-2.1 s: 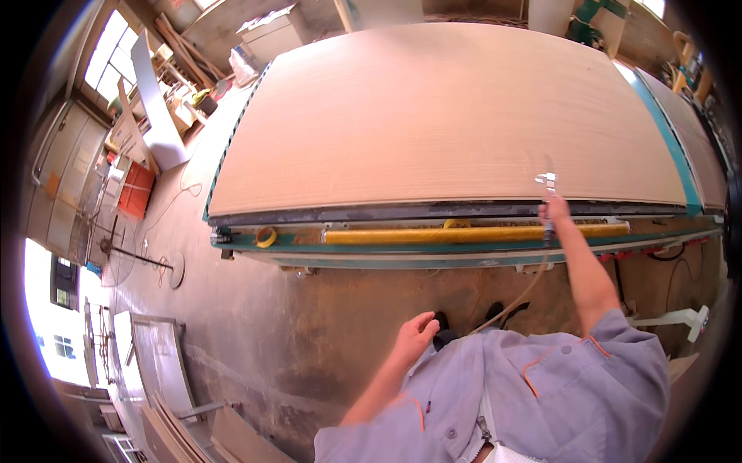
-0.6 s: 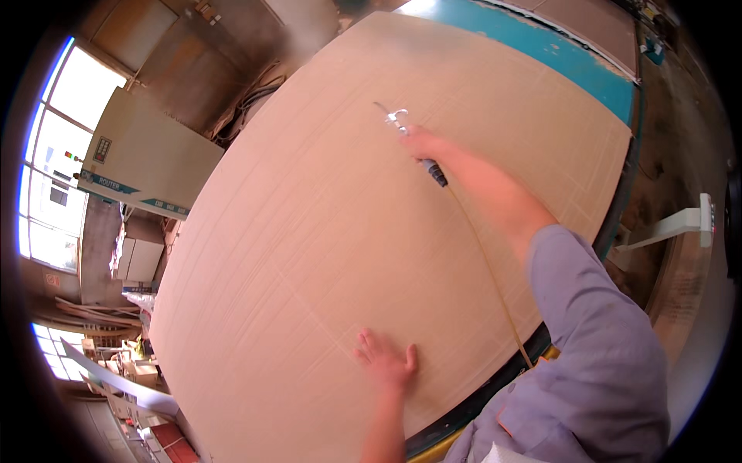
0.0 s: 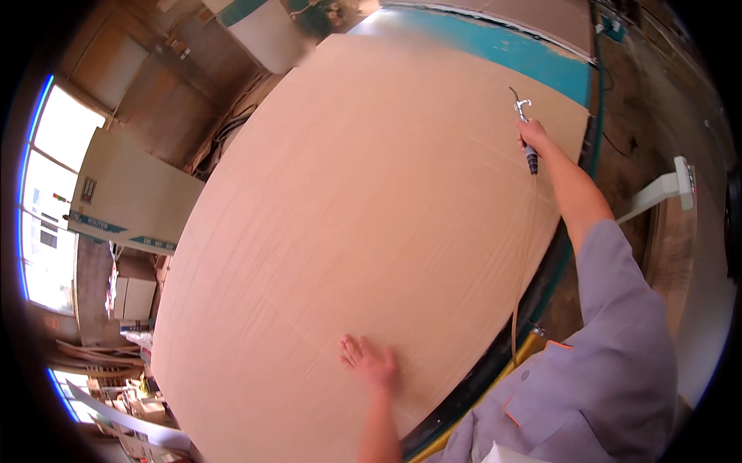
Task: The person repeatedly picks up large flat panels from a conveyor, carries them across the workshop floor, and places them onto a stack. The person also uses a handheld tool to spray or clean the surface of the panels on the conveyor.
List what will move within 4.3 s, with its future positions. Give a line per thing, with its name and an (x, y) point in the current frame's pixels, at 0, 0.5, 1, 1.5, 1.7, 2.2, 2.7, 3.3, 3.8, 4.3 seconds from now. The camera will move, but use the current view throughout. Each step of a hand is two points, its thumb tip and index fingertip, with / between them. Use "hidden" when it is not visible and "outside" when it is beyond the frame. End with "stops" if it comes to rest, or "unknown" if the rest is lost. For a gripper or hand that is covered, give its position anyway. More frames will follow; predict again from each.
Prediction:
metal air blow gun with hose: (526, 127) (542, 280) (562, 347) (625, 297) (628, 305) (555, 300) (557, 238) stops
left hand: (389, 348)/(361, 338) (379, 341)/(352, 332) (357, 428)/(339, 424) (560, 421)/(556, 406) (622, 410)/(616, 409) (624, 300)/(623, 303) (664, 192)/(653, 192) (672, 177)/(660, 172) (604, 327)/(595, 324) (650, 372)/(650, 363)
right hand: (515, 121)/(519, 130) (569, 316)/(567, 316) (565, 427)/(557, 420) (668, 340)/(665, 343) (675, 336)/(669, 340) (630, 386)/(626, 388) (647, 376)/(644, 376) (642, 382)/(637, 385) (645, 371)/(639, 372) (660, 360)/(665, 352)

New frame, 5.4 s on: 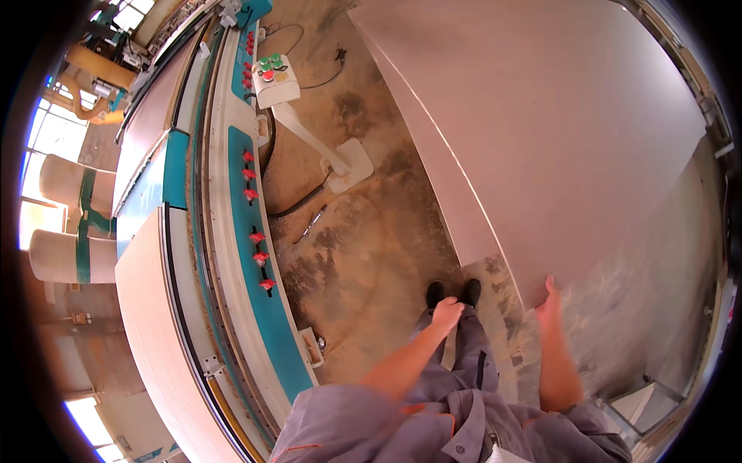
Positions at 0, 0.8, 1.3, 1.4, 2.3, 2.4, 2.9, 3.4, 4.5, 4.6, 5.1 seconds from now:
large brown panel with red label: (551, 133) (549, 226) (514, 285) (494, 291) (350, 372) (332, 374) (381, 358) (497, 329) (638, 186) (615, 196) (614, 243)
left hand: (457, 308)/(456, 308) (483, 385)/(491, 383) (416, 435)/(418, 432) (396, 445)/(399, 441) (225, 457)/(232, 454) (223, 452)/(229, 448) (260, 441)/(251, 435) outside (633, 331)/(629, 326) (632, 327)/(628, 323) (692, 258)/(686, 257)
right hand: (551, 273)/(543, 271) (532, 405)/(528, 397) (500, 441)/(494, 434) (525, 435)/(519, 426) outside outside outside outside (652, 391)/(650, 391) (678, 374)/(676, 374) (697, 309)/(696, 310)

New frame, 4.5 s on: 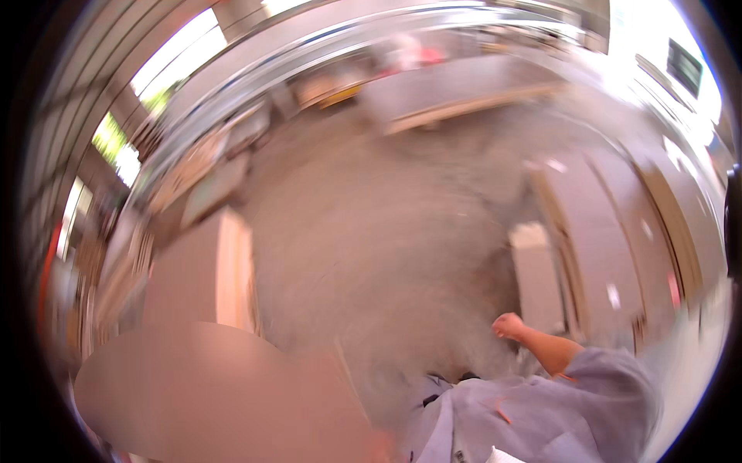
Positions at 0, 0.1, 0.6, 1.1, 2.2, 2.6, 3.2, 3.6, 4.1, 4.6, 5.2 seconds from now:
large brown panel with red label: (261, 405) (267, 445) outside outside outside outside hidden hidden hidden hidden hidden
left hand: (390, 427)/(387, 428) (391, 418)/(389, 420) (304, 339)/(308, 343) (362, 333)/(367, 331) (334, 371)/(341, 351) (419, 449)/(422, 446) outside unknown
right hand: (496, 329)/(497, 331) (475, 277)/(475, 279) (389, 244)/(391, 246) (251, 283)/(253, 283) (257, 415)/(270, 412) (252, 447)/(267, 448) outside outside outside unknown

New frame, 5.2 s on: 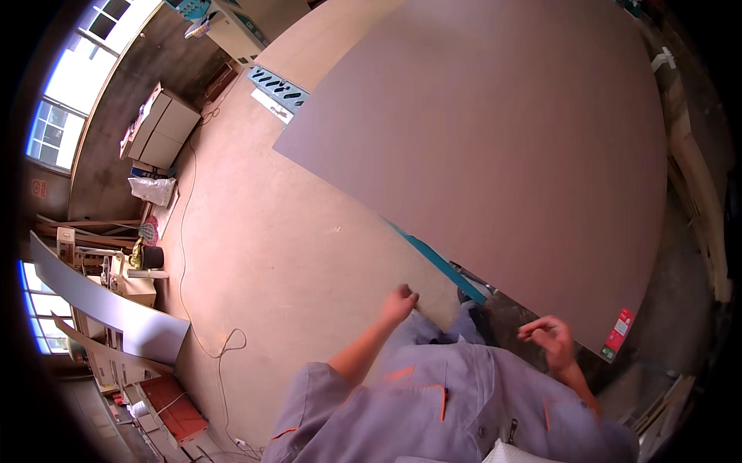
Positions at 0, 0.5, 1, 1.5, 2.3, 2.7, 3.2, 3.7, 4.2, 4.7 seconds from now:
large brown panel with red label: (493, 133) (489, 112) (477, 98) (459, 57) (531, 105) (531, 105) (519, 87) (539, 61) (572, 35) (581, 11)
left hand: (411, 294)/(403, 285) (461, 228)/(451, 208) (442, 165)/(433, 150) (439, 142)/(434, 125) (464, 323)/(461, 315) (500, 349)/(500, 341) (515, 297)/(516, 287) (597, 203)/(593, 180) (609, 131)/(592, 114) (624, 76)/(609, 66)
right hand: (541, 324)/(536, 319) (625, 326)/(621, 327) (622, 290)/(612, 288) (598, 230)/(588, 236) (603, 278)/(591, 280) (597, 288)/(586, 289) (582, 226)/(575, 225) (599, 295)/(593, 299) (657, 253)/(653, 255) (667, 236)/(665, 238)

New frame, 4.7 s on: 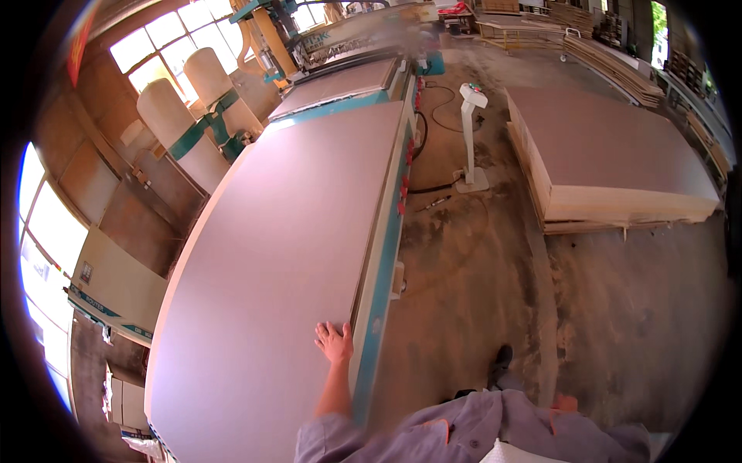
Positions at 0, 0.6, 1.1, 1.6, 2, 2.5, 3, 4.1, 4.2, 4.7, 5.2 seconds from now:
large brown panel with red label: (278, 255) (297, 226) (297, 226) (297, 226) (297, 226) (300, 244) (289, 255) (273, 273) (273, 273) (287, 246) (296, 197)
left hand: (345, 327)/(325, 324) (339, 302)/(323, 314) (375, 280)/(360, 285) (446, 229)/(431, 238) (407, 271)/(397, 286) (336, 349)/(336, 372) (309, 350)/(309, 373) (280, 339)/(277, 355) (279, 337)/(276, 354) (283, 317)/(281, 331) (286, 344)/(286, 366)
right hand: (547, 405)/(546, 407) (517, 182)/(517, 184) (492, 116)/(495, 114) (480, 94)/(481, 90) (439, 123)/(433, 119) (381, 163)/(373, 162) (363, 169)/(356, 168) (336, 172)/(329, 171) (335, 171)/(329, 170) (335, 173)/(328, 173) (343, 171)/(334, 168)

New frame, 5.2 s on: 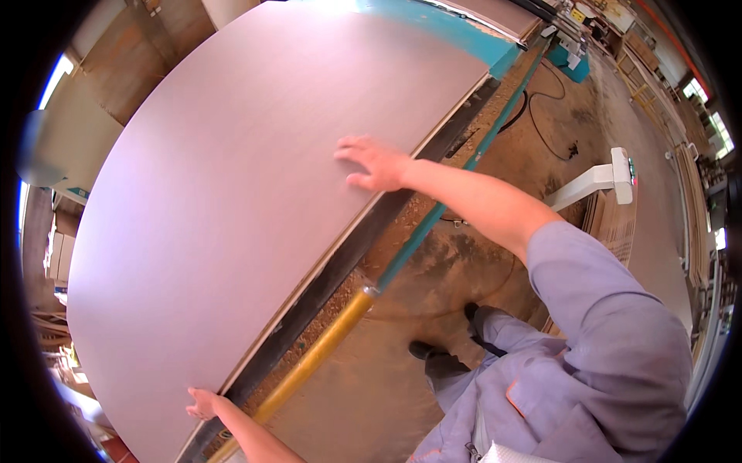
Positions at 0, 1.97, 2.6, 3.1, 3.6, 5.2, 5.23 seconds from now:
large brown panel with red label: (243, 179) (154, 314) (137, 267) stops
left hand: (186, 390)/(185, 410) (196, 368)/(190, 380) outside outside outside outside outside
right hand: (350, 180)/(340, 155) (295, 202)/(281, 184) (220, 251)/(228, 229) (173, 409)/(161, 389) (154, 439)/(140, 423) outside outside

